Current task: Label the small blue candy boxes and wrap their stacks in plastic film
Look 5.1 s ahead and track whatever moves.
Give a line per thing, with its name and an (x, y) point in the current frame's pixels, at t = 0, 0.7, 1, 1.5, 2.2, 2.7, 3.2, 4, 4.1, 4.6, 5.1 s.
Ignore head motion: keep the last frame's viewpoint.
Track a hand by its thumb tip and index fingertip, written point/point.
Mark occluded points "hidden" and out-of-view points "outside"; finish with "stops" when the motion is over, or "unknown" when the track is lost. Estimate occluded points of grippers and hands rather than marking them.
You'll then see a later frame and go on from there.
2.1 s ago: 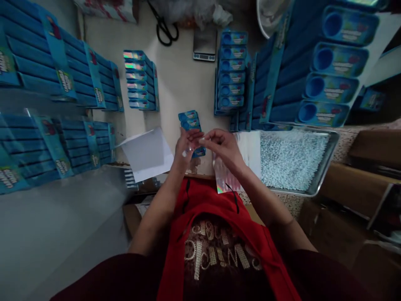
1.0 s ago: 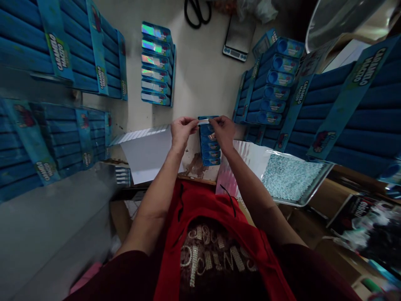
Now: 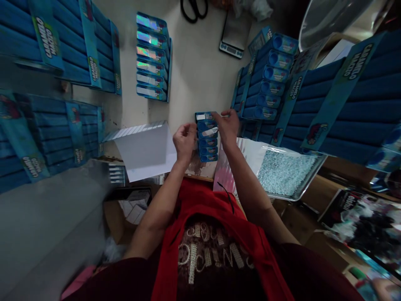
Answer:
holographic label strip: (210, 131) (201, 128) (201, 126) stops
left hand: (194, 120)/(193, 125) (197, 126)/(192, 129) (197, 125)/(192, 127) (196, 125)/(191, 126) (231, 148)/(234, 146) (230, 149)/(233, 141) (229, 150)/(232, 148) (229, 147)/(230, 149) (229, 147)/(230, 148) (229, 146)/(230, 147) (240, 139)/(242, 137)
right hand: (212, 110)/(220, 115) (207, 121)/(216, 122) (209, 124)/(217, 119) unknown

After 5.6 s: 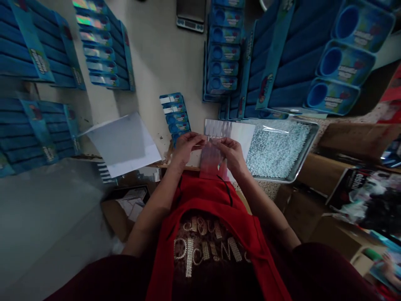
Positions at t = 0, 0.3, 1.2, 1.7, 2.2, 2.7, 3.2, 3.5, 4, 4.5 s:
holographic label strip: (209, 140) (180, 128) (176, 119) stops
holographic label strip: hidden hidden (184, 132) (182, 135) (169, 136) (171, 130) (174, 128) stops
left hand: (205, 135)/(201, 137) (172, 126)/(169, 131) (168, 119)/(166, 122) (174, 136)/(171, 132) (167, 135)/(163, 140) (169, 129)/(164, 133) (172, 127)/(169, 132) (168, 128)/(163, 130) (221, 127)/(220, 119) (220, 132)/(220, 126)
right hand: (213, 141)/(216, 144) (186, 124)/(189, 128) (180, 116)/(190, 116) (178, 112)/(191, 117) (176, 130)/(188, 127) (180, 126)/(187, 123) (182, 123)/(192, 123) (188, 126)/(191, 124) (225, 152)/(225, 145) (226, 156)/(222, 151)

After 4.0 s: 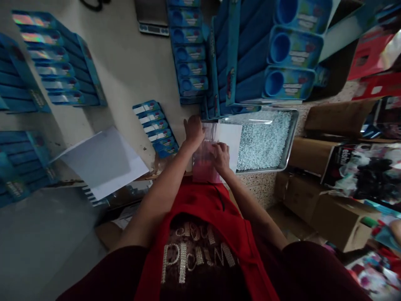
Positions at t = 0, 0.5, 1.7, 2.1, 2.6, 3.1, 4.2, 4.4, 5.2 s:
holographic label strip: hidden hidden hidden hidden hidden (218, 153) (159, 147) (160, 146) (162, 144)
left hand: (204, 128)/(201, 120) (204, 133)/(203, 127) (200, 134)/(202, 136) (198, 134)/(199, 137) (198, 133)/(198, 137) (199, 125)/(198, 123) (151, 148)/(150, 151) (151, 148)/(151, 151) (153, 148)/(147, 153)
right hand: (213, 152)/(212, 145) (215, 156)/(210, 151) (212, 137)/(208, 131) (210, 148)/(201, 139) (206, 142)/(202, 134) (217, 151)/(219, 152) (163, 141)/(167, 143) (164, 142)/(168, 143) (169, 141)/(179, 141)

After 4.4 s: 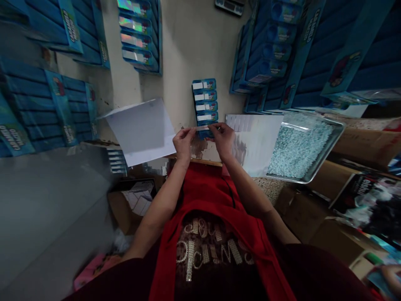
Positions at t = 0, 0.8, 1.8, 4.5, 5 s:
tall stack of small blue candy boxes: (269, 40) (269, 40) (269, 40) (270, 37) (238, 56)
left hand: (195, 128)/(193, 130) (195, 129)/(186, 132) (198, 137)/(195, 140) outside/(248, 4) unknown
right hand: (209, 124)/(210, 127) (215, 124)/(223, 128) (211, 137)/(217, 127) (234, 101)/(236, 93) (221, 112)/(227, 101)

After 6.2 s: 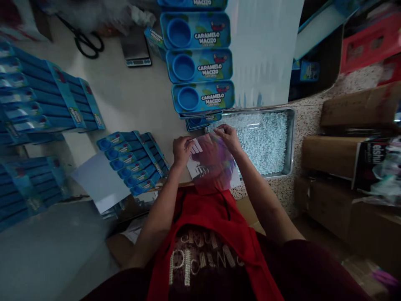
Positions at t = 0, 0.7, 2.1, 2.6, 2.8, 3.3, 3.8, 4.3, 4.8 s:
holographic sticker sheet: (213, 161) (205, 167) (202, 163) stops
holographic label strip: hidden hidden (182, 162) (107, 153) (103, 145) (105, 143) (113, 139) (108, 141) (108, 141)
holographic label strip: hidden hidden hidden (128, 168) (127, 163) (126, 154) (134, 146) (102, 163) (107, 155)
left hand: (193, 141)/(193, 140) (191, 146)/(193, 148) (175, 160)/(180, 155) (97, 155)/(98, 154) (91, 145)/(91, 144) (96, 142)/(98, 143) (102, 136)/(108, 138) (91, 163)/(103, 165) (99, 153)/(100, 158)
right hand: (214, 129)/(216, 132) (201, 144)/(200, 139) (181, 164)/(192, 163) (106, 148)/(121, 149) (103, 137)/(116, 141) (110, 135)/(118, 139) (116, 129)/(132, 127) (72, 148)/(109, 139) (114, 146)/(117, 136)

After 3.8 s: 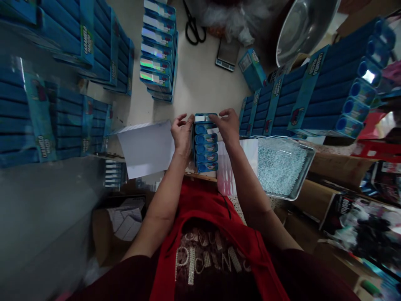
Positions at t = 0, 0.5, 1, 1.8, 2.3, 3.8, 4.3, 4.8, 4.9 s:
holographic label strip: (212, 130) (207, 136) (200, 130) stops
holographic label strip: hidden hidden hidden hidden hidden hidden (262, 157) (253, 161) (244, 159)
left hand: (192, 112)/(184, 114) (203, 132)/(198, 137) (196, 126)/(190, 130) (183, 136)/(175, 137) (239, 142)/(239, 139) (240, 145)/(240, 146) (246, 138)/(242, 137) (251, 157)/(240, 159) (239, 156)/(231, 159)
right hand: (210, 111)/(219, 115) (205, 116)/(214, 119) (208, 125)/(216, 119) (215, 132)/(220, 124) (246, 162)/(246, 156) (246, 151)/(242, 145) (265, 164)/(266, 165) (261, 162)/(258, 166) (251, 158)/(248, 161)

